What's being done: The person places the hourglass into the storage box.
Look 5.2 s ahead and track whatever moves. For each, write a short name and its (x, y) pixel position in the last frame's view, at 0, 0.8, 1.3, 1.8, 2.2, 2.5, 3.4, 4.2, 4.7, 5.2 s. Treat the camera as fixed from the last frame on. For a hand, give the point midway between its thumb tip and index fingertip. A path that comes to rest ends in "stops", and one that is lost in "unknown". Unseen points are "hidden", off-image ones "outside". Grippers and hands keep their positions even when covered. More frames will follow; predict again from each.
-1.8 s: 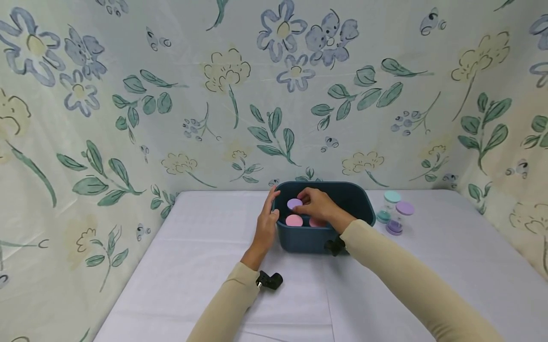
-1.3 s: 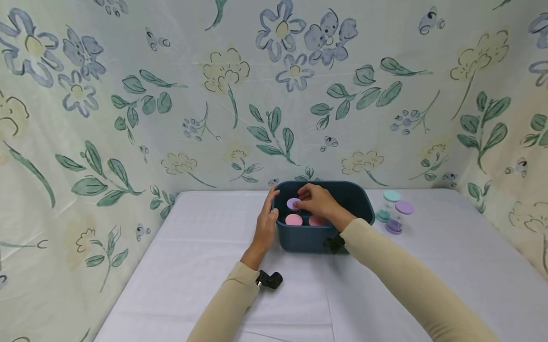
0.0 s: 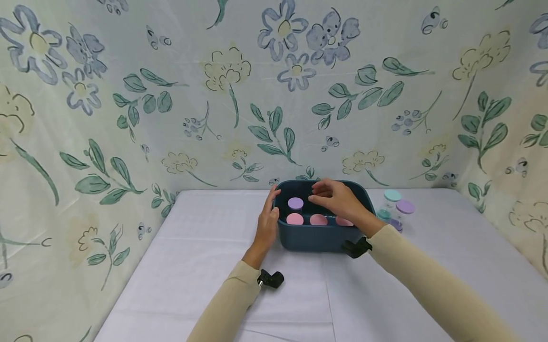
right hand: (316, 194) (340, 189) (359, 182) (373, 178) (381, 176) (387, 176) (397, 185) (398, 194) stops

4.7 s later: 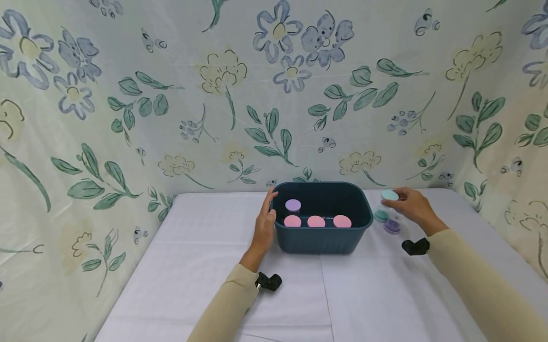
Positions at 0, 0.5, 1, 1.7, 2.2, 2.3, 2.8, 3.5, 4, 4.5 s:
teal hourglass: (385, 206) (385, 205) (385, 206) (382, 202) (385, 199) (385, 197) (385, 192) (384, 183) (386, 180) (372, 181)
right hand: (393, 198) (394, 198) (393, 197) (391, 194) (393, 189) (393, 188) (393, 181) (392, 171) (390, 164) (376, 163)

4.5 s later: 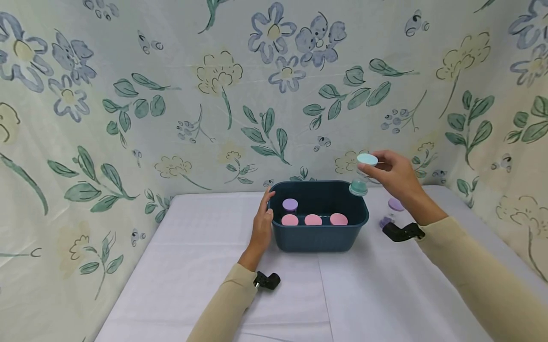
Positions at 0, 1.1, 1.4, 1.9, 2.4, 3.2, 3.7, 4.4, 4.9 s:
teal hourglass: (362, 175) (329, 187) (323, 193) (315, 198) (313, 202) (312, 204) (312, 206) stops
right hand: (369, 161) (333, 175) (325, 181) (318, 189) (315, 196) (316, 200) (315, 204) stops

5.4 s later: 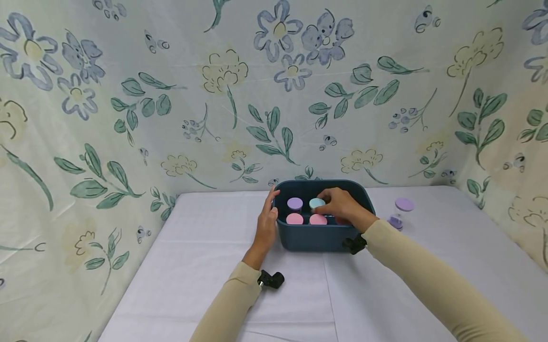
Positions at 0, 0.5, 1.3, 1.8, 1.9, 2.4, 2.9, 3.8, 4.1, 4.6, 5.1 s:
right hand: (321, 206) (320, 203) (324, 193) (335, 189) (337, 188) (352, 183) (373, 179) (408, 192) (410, 200) (407, 204) (407, 205)

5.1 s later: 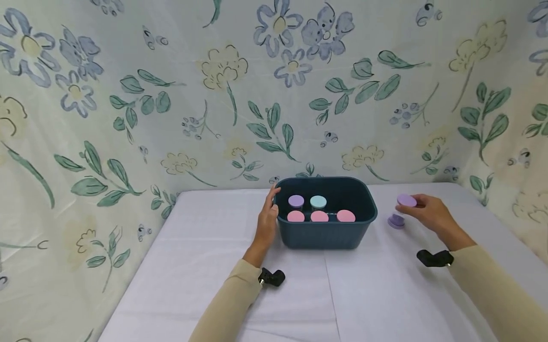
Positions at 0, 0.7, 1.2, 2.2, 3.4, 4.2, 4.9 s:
purple hourglass: (401, 211) (401, 200) (397, 178) (365, 169) (347, 183) (342, 190) (340, 197)
right hand: (409, 202) (408, 188) (404, 165) (372, 156) (352, 172) (347, 181) (344, 189)

